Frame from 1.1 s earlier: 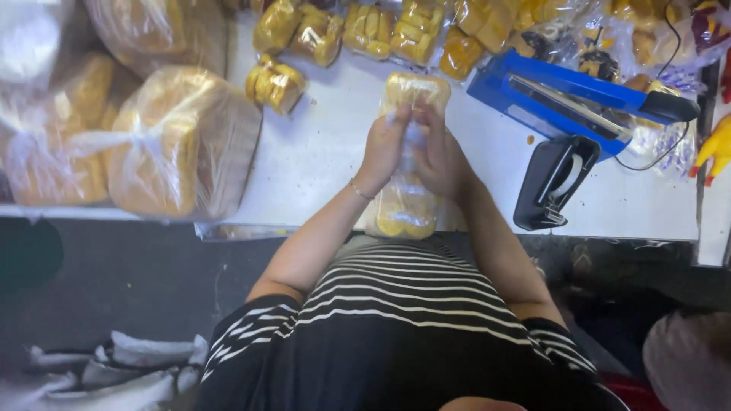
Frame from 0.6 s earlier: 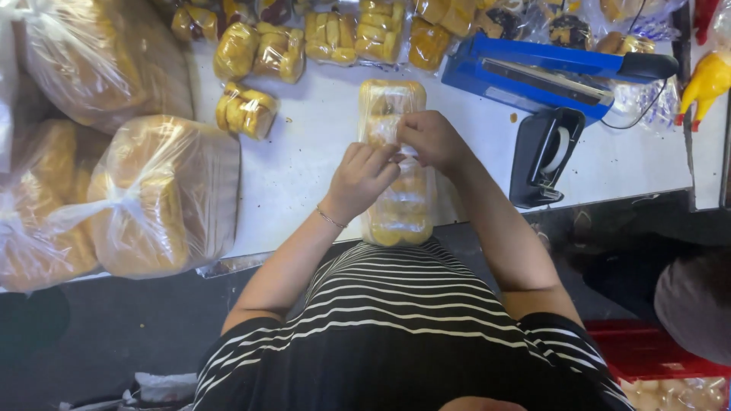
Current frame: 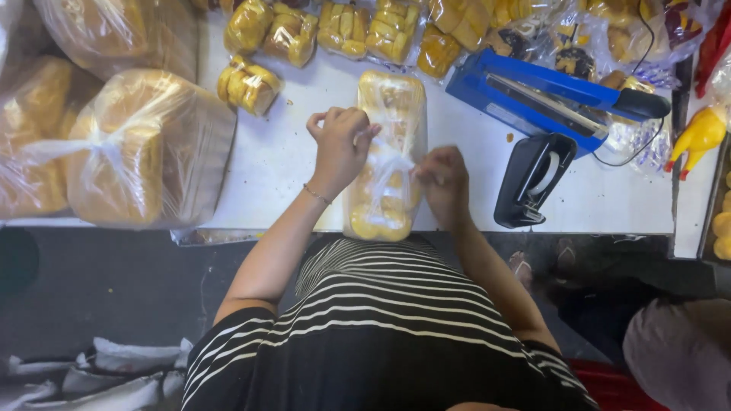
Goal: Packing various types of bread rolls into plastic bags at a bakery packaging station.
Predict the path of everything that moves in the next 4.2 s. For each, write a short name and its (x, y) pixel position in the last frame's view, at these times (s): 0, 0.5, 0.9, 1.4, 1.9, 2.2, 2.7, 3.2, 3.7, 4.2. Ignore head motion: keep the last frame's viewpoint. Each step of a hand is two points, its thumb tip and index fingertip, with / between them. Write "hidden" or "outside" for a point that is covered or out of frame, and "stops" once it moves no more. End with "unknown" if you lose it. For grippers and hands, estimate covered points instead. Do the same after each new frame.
long clear bag of bread rolls: (386, 156) (386, 156) (385, 154) (370, 146) (368, 151) (369, 149) (380, 162) (383, 176) (376, 168) (369, 162)
left hand: (377, 128)/(365, 136) (412, 160)/(385, 148) (389, 140)/(384, 149) (353, 102)/(370, 98) (359, 116)/(372, 113) (358, 140)/(381, 139) (402, 158)/(400, 165) (391, 156)/(392, 154) (387, 170)/(383, 160) (339, 150)/(339, 126)
right hand: (413, 167)/(418, 170) (415, 139)/(426, 153) (408, 131)/(423, 148) (412, 149)/(407, 166) (395, 154)/(395, 164) (367, 159)/(373, 171) (414, 147)/(405, 157) (385, 143)/(374, 130) (399, 163)/(400, 165) (397, 164)/(402, 162)

